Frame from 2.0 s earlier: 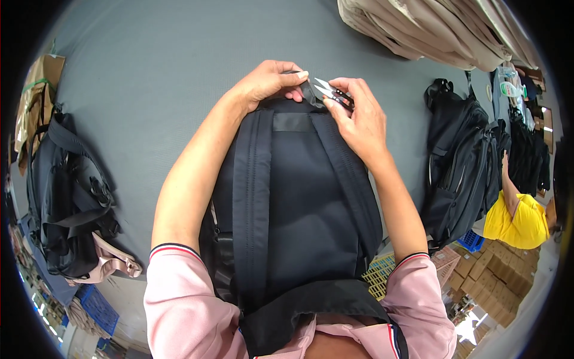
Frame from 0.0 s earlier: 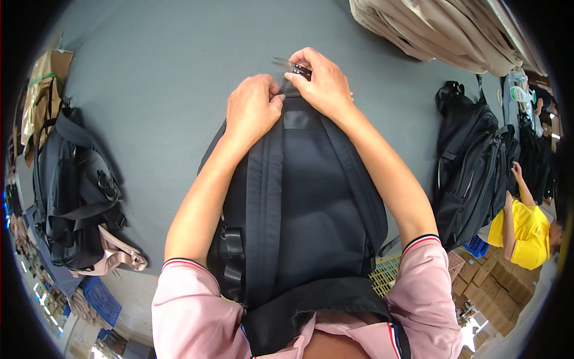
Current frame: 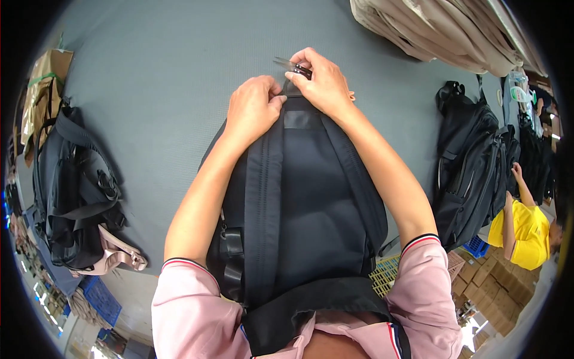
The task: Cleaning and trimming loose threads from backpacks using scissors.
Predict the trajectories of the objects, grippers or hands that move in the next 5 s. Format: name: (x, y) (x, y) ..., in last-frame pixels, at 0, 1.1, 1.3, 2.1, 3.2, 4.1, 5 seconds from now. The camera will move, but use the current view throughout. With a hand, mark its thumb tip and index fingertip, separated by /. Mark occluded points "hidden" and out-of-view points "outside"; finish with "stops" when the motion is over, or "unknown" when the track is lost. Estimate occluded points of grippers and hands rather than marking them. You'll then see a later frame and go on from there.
black backpack: (294, 193) (290, 194) (290, 194) (297, 195) (297, 212) (295, 208) (303, 208)
thread snips with orange cord: (295, 67) (295, 95) (293, 93) (358, 105) (345, 134) (336, 123) (354, 130)
left hand: (279, 97)/(265, 92) (272, 98)/(281, 95) (273, 97)/(281, 95) (274, 93)/(278, 92) (314, 119)/(320, 114) (307, 118)/(307, 115) (223, 77)/(226, 81)
right hand: (286, 76)/(294, 62) (304, 99)/(298, 87) (302, 95)/(298, 88) (341, 102)/(351, 99) (328, 139)/(335, 133) (333, 126)/(340, 121) (344, 135)/(351, 123)

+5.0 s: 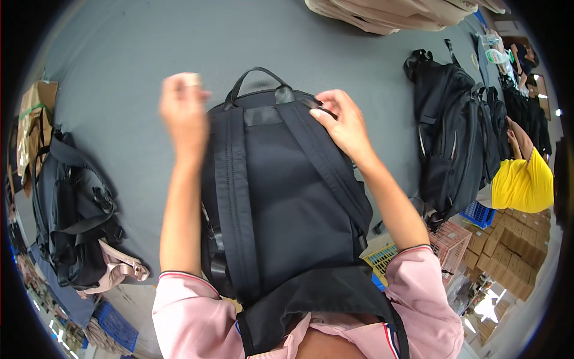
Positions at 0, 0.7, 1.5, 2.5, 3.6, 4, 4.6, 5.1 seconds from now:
black backpack: (283, 191) (268, 194) (266, 196) (281, 208) (287, 189) (284, 183) (282, 186) (280, 187)
thread snips with orange cord: (320, 109) (238, 94) (241, 84) (397, 193) (333, 81) (306, 86) (302, 89) (303, 90)
left hand: (189, 81)/(192, 85) (245, 144)/(223, 158) (243, 146)/(223, 155) (240, 212)/(238, 212) (272, 61)/(264, 71) (276, 78)/(284, 73) stops
right hand: (311, 115)/(316, 103) (232, 104)/(236, 93) (232, 87)/(237, 85) (378, 194)/(376, 192) (320, 78)/(326, 72) (303, 89)/(309, 84) (299, 93)/(308, 88) (298, 94)/(306, 88)

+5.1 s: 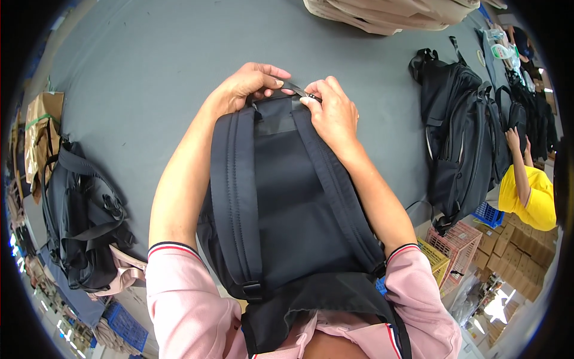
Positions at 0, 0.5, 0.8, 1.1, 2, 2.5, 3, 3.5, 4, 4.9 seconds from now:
black backpack: (289, 193) (289, 196) (285, 199) (286, 188) (282, 220) (285, 275) (298, 277) (292, 262) (290, 253) (286, 251)
thread snips with orange cord: (309, 96) (380, 193) (385, 72) (360, 95) (270, 212) (325, 253) (332, 261) (317, 254) (317, 273) (307, 277)
left hand: (281, 83)/(287, 77) (221, 174)/(211, 134) (218, 115)/(207, 100) (221, 110)/(211, 99) (206, 133)/(226, 132) (267, 305)/(290, 268) (306, 315)/(307, 283) (298, 296)/(292, 284) (282, 281)/(279, 274) (274, 276)/(270, 284)
right hand: (305, 100)/(313, 94) (365, 203)/(363, 178) (368, 80)/(357, 80) (342, 96)/(343, 94) (255, 224)/(241, 206) (288, 269)/(281, 253) (299, 275)/(296, 261) (296, 267)/(289, 261) (297, 284)/(291, 273) (291, 286)/(284, 278)

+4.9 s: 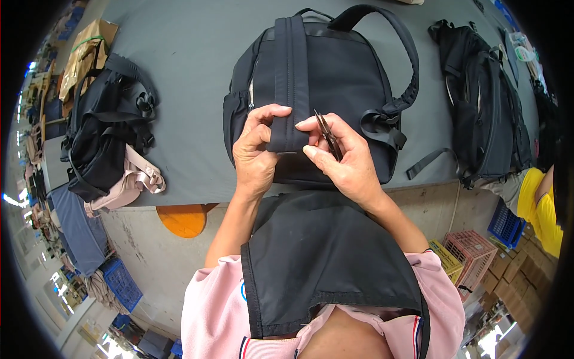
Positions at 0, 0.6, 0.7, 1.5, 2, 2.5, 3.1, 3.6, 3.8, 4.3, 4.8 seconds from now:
thread snips with orange cord: (328, 136) (321, 97) (319, 97) (336, 116) (312, 133) (308, 138) (315, 138) (312, 143) (311, 143) (306, 140) (311, 142)
left hand: (292, 142)/(286, 143) (262, 141)/(291, 112) (280, 152)/(295, 119) (300, 156)/(295, 123) (277, 136)/(293, 138) (275, 138)/(289, 146) (270, 140)/(289, 150) (261, 134)/(284, 147) (261, 134)/(282, 146) (263, 134)/(283, 145) (263, 138)/(281, 155)
right hand: (309, 151)/(303, 130) (310, 110)/(292, 97) (312, 109)/(293, 96) (325, 126)/(331, 99) (325, 141)/(319, 121) (329, 143)/(314, 125) (312, 144)/(310, 127) (318, 148)/(320, 138) (321, 149)/(319, 136) (318, 148)/(315, 133) (312, 152)/(314, 135)

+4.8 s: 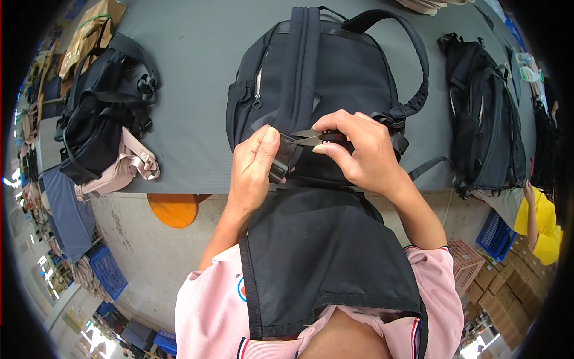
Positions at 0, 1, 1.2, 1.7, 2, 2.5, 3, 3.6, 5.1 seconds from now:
thread snips with orange cord: (320, 137) (319, 140) (319, 143) (316, 146) (327, 134) (322, 147) (337, 150) (325, 146) (329, 148)
left hand: (272, 129)/(287, 148) (268, 128)/(281, 148) (269, 129)/(281, 150) (268, 124)/(285, 147) (266, 121)/(288, 140) (278, 121)/(297, 141) (275, 124)/(294, 143) (280, 127)/(294, 146) (285, 120)/(302, 142)
right hand: (320, 148)/(324, 130) (327, 146)/(329, 133) (327, 146)/(329, 136) (314, 150)/(314, 138) (332, 142)/(330, 130) (322, 154)/(332, 141) (328, 153)/(338, 143) (321, 152)/(330, 141) (325, 152)/(336, 141)

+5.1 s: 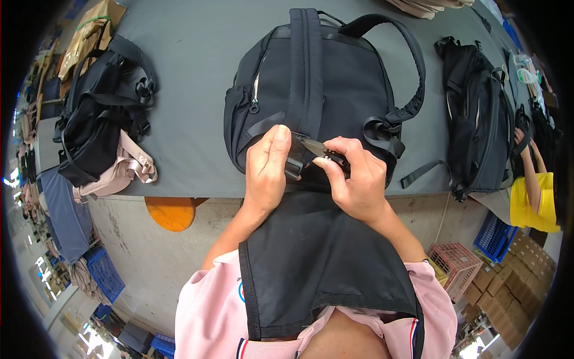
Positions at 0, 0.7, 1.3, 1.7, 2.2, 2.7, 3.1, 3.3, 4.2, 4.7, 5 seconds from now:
thread snips with orange cord: (325, 153) (332, 156) (327, 152) (330, 149) (338, 151) (332, 146) (322, 111) (350, 100) (346, 132) (350, 136) (383, 120)
left hand: (281, 126)/(299, 147) (279, 126)/(300, 145) (283, 130)/(303, 148) (280, 127)/(302, 147) (276, 128)/(299, 148) (280, 131)/(299, 148) (289, 147)/(312, 164) (310, 165)/(307, 156) (292, 117)/(311, 126) (301, 122)/(313, 128) (318, 114)/(307, 100)
right hand: (321, 157)/(332, 146) (327, 157)/(338, 149) (325, 153)/(334, 149) (324, 153)/(335, 145) (327, 153)/(338, 145) (329, 147)/(338, 140) (309, 110)/(294, 109) (312, 112)/(326, 89) (343, 137)/(348, 121) (344, 141)/(345, 125) (366, 124)/(375, 105)

